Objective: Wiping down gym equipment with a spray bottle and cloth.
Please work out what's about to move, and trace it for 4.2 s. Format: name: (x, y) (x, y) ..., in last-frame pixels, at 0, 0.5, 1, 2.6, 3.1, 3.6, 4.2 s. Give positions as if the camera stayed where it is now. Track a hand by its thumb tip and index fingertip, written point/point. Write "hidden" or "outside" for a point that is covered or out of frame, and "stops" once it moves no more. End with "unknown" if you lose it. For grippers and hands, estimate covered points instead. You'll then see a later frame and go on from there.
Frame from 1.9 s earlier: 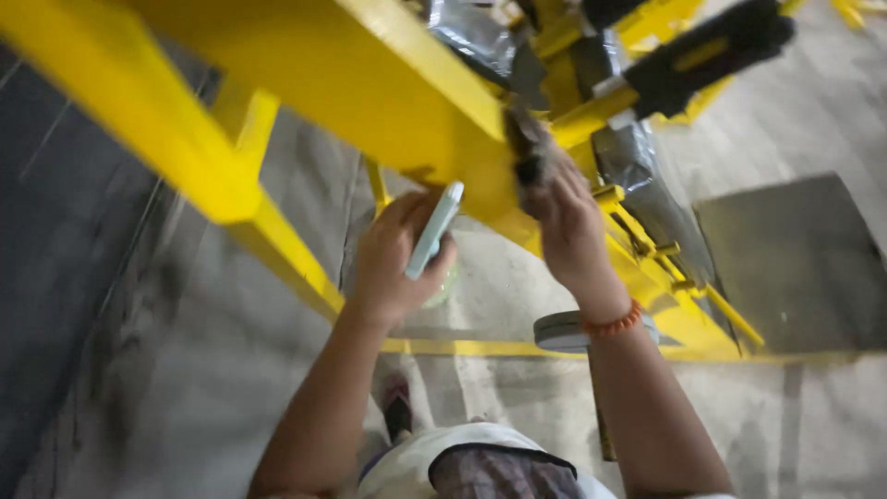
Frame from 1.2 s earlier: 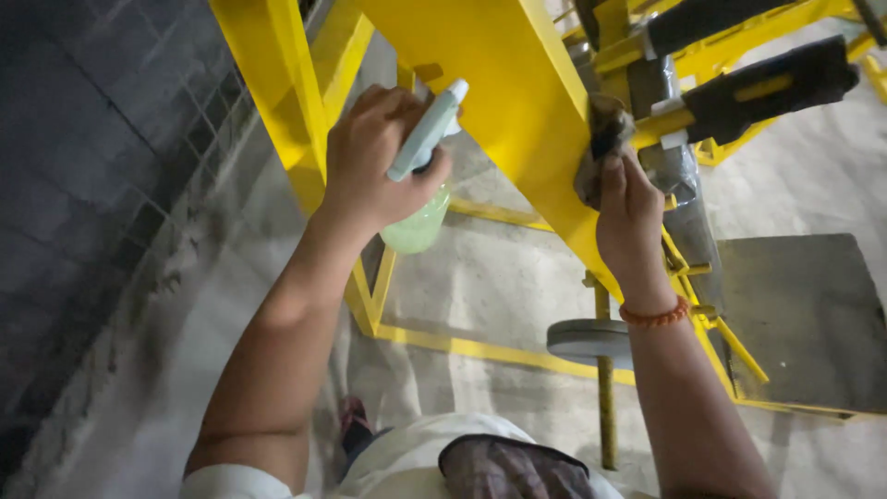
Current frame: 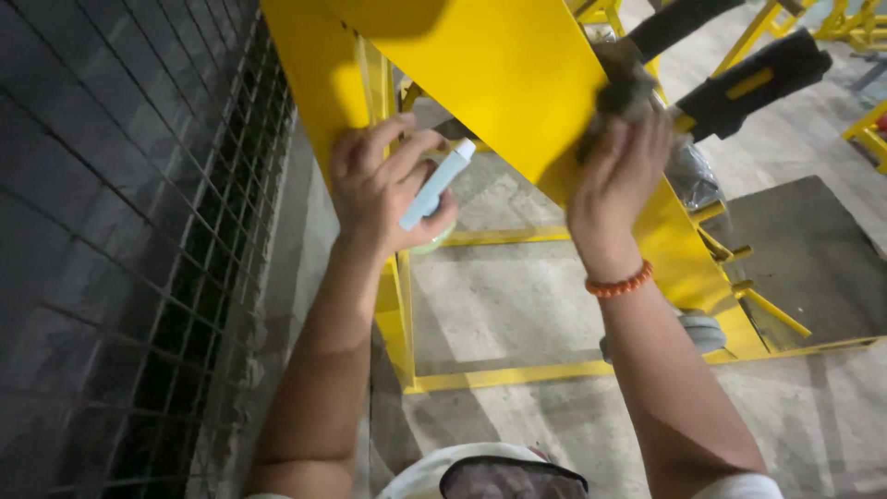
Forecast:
green spray bottle with pale blue trigger head: (435, 198) (426, 201) (434, 202) (412, 231) (338, 327) (367, 352) (380, 347)
dark gray cleaning cloth: (617, 100) (504, 15) outside (410, 49) (319, 171) (407, 307) (439, 222)
left hand: (453, 167)/(443, 164) (441, 179)/(428, 165) (452, 184)/(438, 163) (425, 216)/(416, 206) (345, 306)/(335, 291) (381, 336)/(366, 343) (389, 332)/(380, 317)
right hand: (617, 124)/(622, 89) (475, 90)/(479, 24) (380, 57)/outside (411, 52)/(415, 13) (334, 207)/(314, 191) (415, 325)/(395, 326) (466, 208)/(434, 206)

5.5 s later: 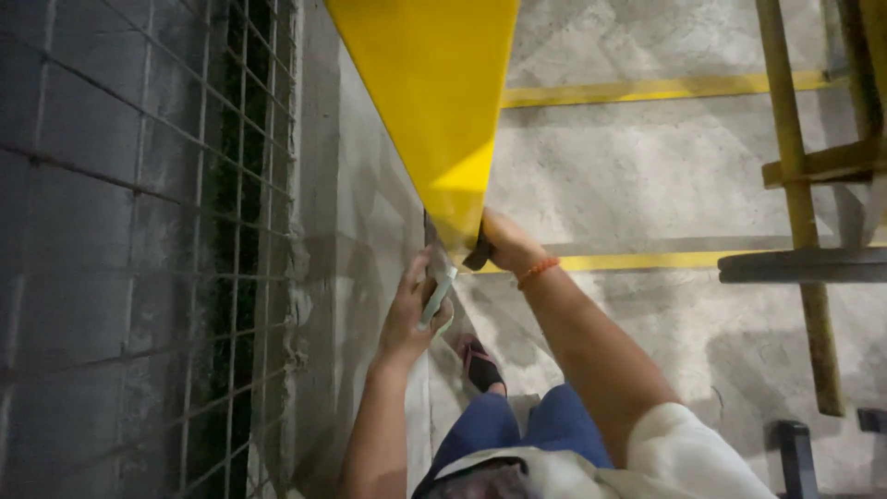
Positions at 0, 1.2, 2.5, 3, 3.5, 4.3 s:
green spray bottle with pale blue trigger head: (438, 298) (557, 134) outside outside outside outside
dark gray cleaning cloth: (474, 249) (653, 31) outside outside outside (649, 5)
left hand: (446, 304)/(435, 257) (569, 133)/(570, 113) outside outside outside outside
right hand: (469, 209)/(464, 224) (679, 13)/(644, 28) outside outside outside (676, 12)/outside

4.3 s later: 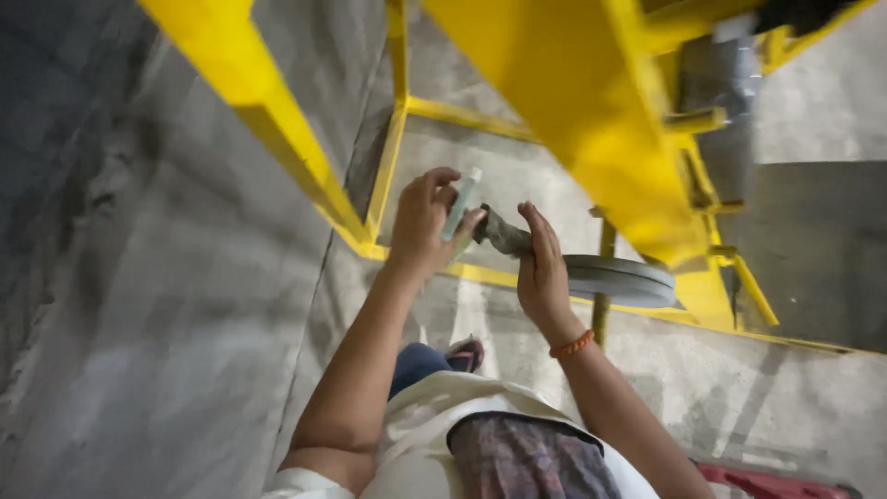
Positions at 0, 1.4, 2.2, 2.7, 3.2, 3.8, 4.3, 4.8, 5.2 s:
green spray bottle with pale blue trigger head: (459, 215) (395, 201) (386, 193) (390, 188) (394, 173) (393, 170) (396, 177) (436, 153) (500, 97)
dark gray cleaning cloth: (503, 233) (447, 170) (429, 152) (431, 142) (426, 132) (437, 127) (459, 129) (472, 106) (543, 91)
left hand: (482, 210)/(458, 202) (410, 202)/(394, 196) (400, 190)/(386, 185) (404, 186)/(392, 175) (408, 172)/(392, 166) (408, 171)/(390, 162) (413, 179)/(399, 168) (456, 154)/(437, 149) (516, 101)/(509, 85)
right hand: (528, 246)/(524, 203) (456, 192)/(450, 153) (438, 179)/(433, 141) (432, 173)/(430, 132) (427, 175)/(421, 126) (440, 159)/(431, 122) (459, 162)/(452, 123) (471, 150)/(466, 104) (533, 151)/(543, 84)

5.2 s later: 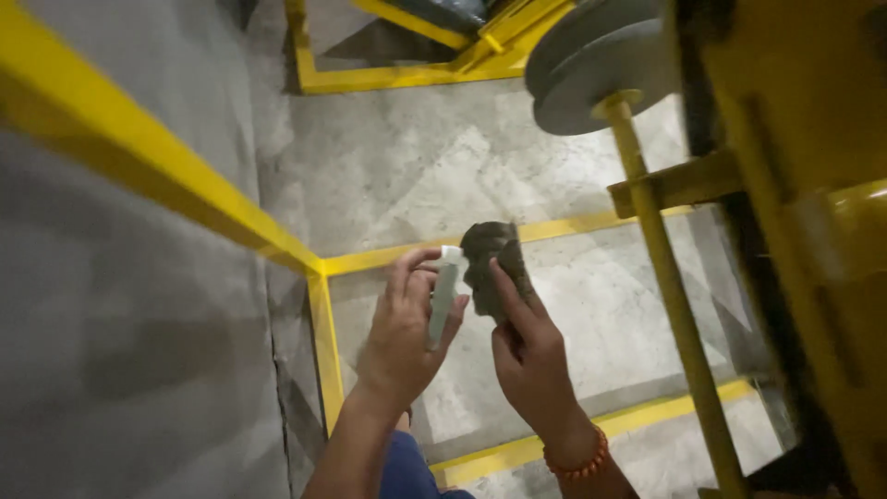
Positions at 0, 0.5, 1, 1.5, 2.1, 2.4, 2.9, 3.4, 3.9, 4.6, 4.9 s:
green spray bottle with pale blue trigger head: (442, 299) (515, 216) (578, 217) (596, 202) (547, 176) (478, 132) (517, 134) (522, 136) (531, 111) (525, 106) (535, 111)
dark gray cleaning cloth: (492, 268) (576, 170) (613, 172) (629, 184) (590, 184) (539, 151) (647, 129) (601, 132) (636, 119) (636, 95) (591, 181)
left hand: (464, 299)/(450, 280) (543, 229)/(520, 206) (592, 228)/(586, 204) (609, 218)/(619, 193) (556, 202)/(562, 158) (495, 156)/(529, 98) (525, 155)/(547, 118) (526, 161)/(561, 119) (533, 143)/(580, 99) (522, 134)/(564, 88) (535, 143)/(584, 99)
right hand: (503, 338)/(491, 266) (543, 244)/(567, 185) (566, 246)/(608, 187) (578, 239)/(621, 189) (550, 227)/(599, 163) (512, 207)/(625, 146) (573, 156)/(590, 114) (570, 176)/(571, 140) (588, 139)/(593, 118) (582, 130)/(590, 104) (551, 211)/(568, 212)

